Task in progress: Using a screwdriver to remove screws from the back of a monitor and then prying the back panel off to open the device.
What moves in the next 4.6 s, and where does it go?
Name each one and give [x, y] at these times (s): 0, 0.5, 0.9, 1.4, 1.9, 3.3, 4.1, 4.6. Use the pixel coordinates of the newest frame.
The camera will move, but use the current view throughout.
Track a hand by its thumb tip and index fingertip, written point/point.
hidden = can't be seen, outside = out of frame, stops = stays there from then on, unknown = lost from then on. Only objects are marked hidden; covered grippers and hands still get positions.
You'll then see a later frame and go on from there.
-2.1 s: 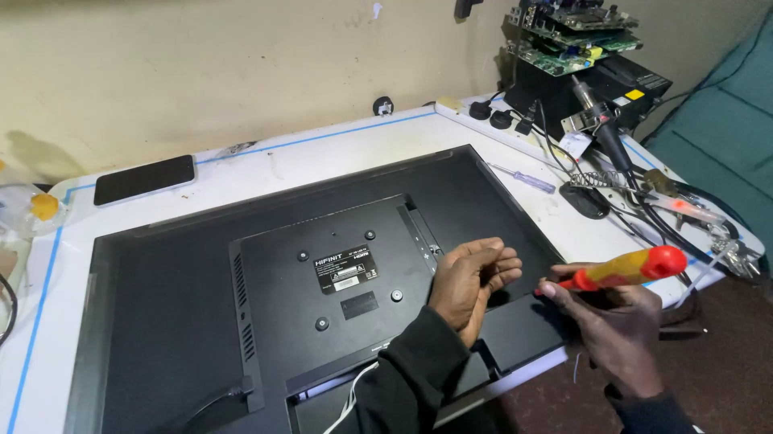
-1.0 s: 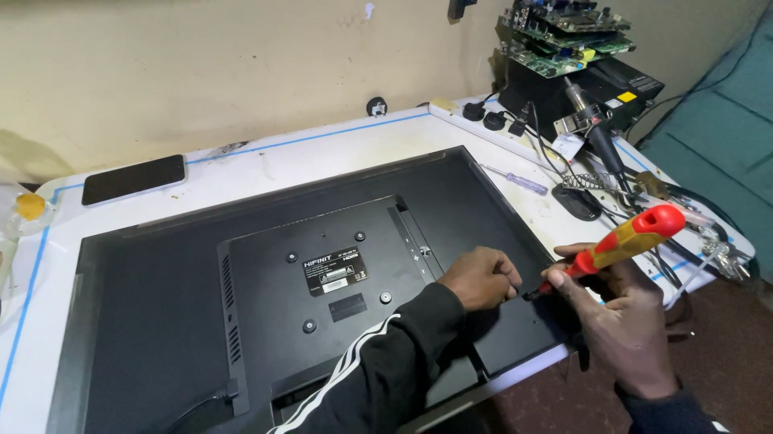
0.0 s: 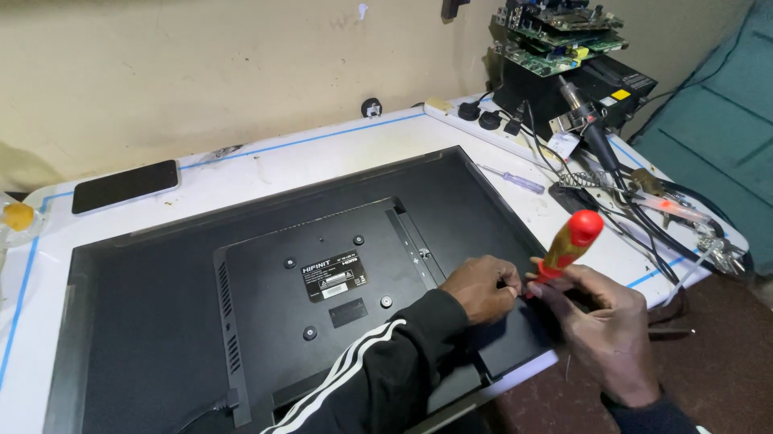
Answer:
red and yellow screwdriver: [563, 251] [569, 247] [582, 246] [617, 227] [730, 231] [683, 264] [674, 252] [675, 242]
left hand: [508, 291]/[514, 300] [500, 289]/[501, 304] [512, 291]/[515, 285] [512, 289]/[521, 283] [539, 295]/[510, 299] [527, 261]/[528, 271] [488, 298]/[500, 298] [489, 290]/[492, 292]
right hand: [534, 291]/[538, 277] [538, 291]/[529, 268] [536, 293]/[529, 263] [562, 272]/[558, 260] [649, 261]/[695, 242] [636, 272]/[654, 259] [643, 272]/[665, 231] [664, 236]/[674, 231]

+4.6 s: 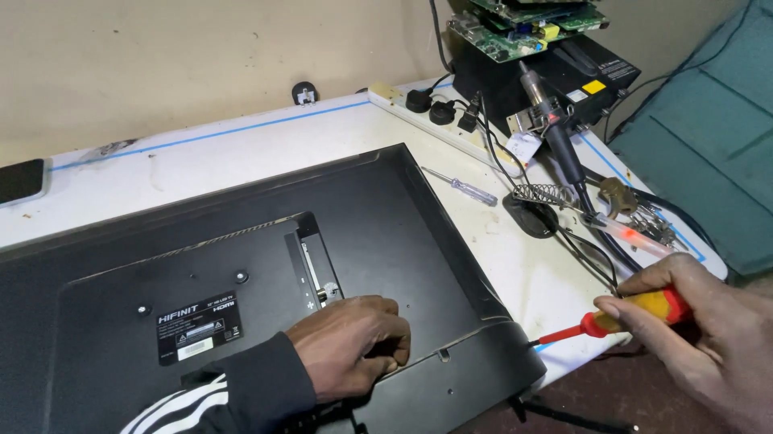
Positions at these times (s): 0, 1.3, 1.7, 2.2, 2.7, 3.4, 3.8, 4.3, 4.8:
red and yellow screwdriver: [622, 316] [607, 315] [595, 312] [585, 316] [578, 312] [606, 314] [589, 317] [645, 316] [637, 316]
left hand: [388, 360]/[391, 364] [400, 344]/[406, 348] [446, 304]/[448, 308] [449, 295]/[453, 288] [448, 293]/[454, 287] [449, 293]/[453, 289] [450, 294]/[455, 287] [451, 293]/[457, 288] [457, 293]/[465, 293]
right hand: [609, 307]/[623, 299] [604, 342]/[601, 283] [551, 354]/[573, 315] [550, 349]/[556, 327] [551, 350]/[545, 327] [552, 348]/[561, 323] [546, 348]/[551, 324] [562, 351]/[564, 322] [558, 353]/[561, 330]

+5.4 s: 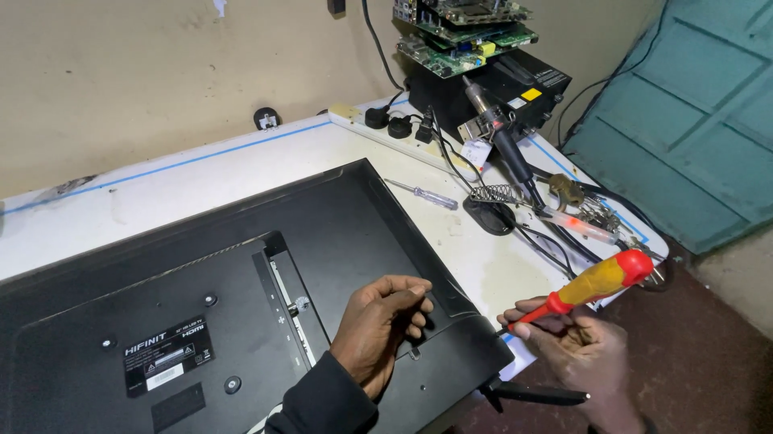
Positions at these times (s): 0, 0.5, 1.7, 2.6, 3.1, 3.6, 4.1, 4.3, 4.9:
red and yellow screwdriver: [581, 291] [607, 288] [475, 211] [462, 317] [479, 298] [384, 305] [399, 280] [323, 363] outside
left hand: [420, 289]/[427, 287] [422, 288]/[428, 288] [362, 308]/[386, 333] unknown
right hand: [516, 331]/[520, 313] [540, 318]/[553, 320] [457, 264]/[441, 267] [425, 356]/[433, 322] [440, 328]/[442, 298] [390, 354]/[402, 326] [406, 344]/[414, 331] outside/[301, 431] outside

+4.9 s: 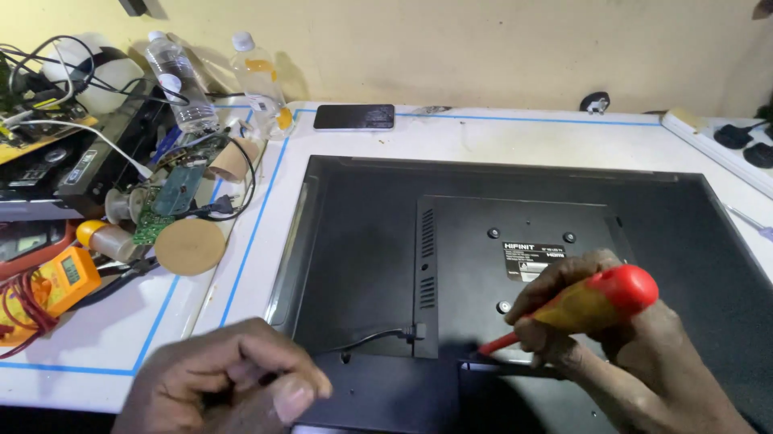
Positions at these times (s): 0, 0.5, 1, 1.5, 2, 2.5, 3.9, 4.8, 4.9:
red and yellow screwdriver: [570, 310] [397, 320] [348, 319] [325, 306] [298, 309] hidden [315, 327] [319, 328] [312, 345]
left hand: [315, 372]/[323, 389] [316, 331]/[302, 342] [258, 389]/[285, 352] [245, 324]/[257, 327] [298, 356]/[321, 321] [334, 350]/[331, 361] [351, 408]/[350, 369] [338, 375]/[352, 354] [351, 411]/[316, 374]
right hand: [526, 333]/[528, 303] [382, 346]/[381, 311] [317, 352]/[333, 301] [308, 337]/[280, 234] [258, 316]/[279, 333] [320, 358]/[290, 333] [326, 380]/[329, 348] [322, 381]/[335, 350] [327, 375]/[351, 354]

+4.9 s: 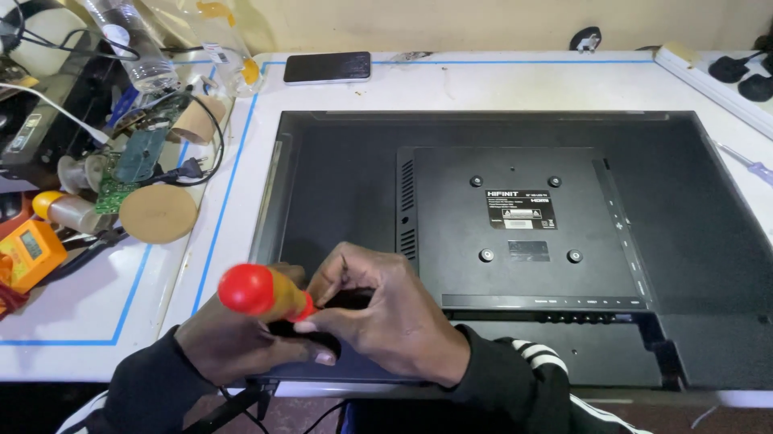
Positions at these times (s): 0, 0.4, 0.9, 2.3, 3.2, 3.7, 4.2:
red and yellow screwdriver: [275, 298] [261, 310] [335, 204] [326, 214] [366, 197] [370, 187] [215, 252]
left hand: [331, 364]/[292, 331] [334, 354]/[288, 332] [333, 327]/[332, 309] [295, 309]/[321, 303] [306, 293]/[333, 297] [312, 291]/[316, 294] [213, 375]/[216, 363]
right hand: [293, 328]/[318, 305] [285, 334]/[291, 323] [315, 273]/[303, 256] [299, 286]/[295, 269] [333, 267]/[335, 243] [329, 271]/[340, 195] [176, 277]/[194, 282]

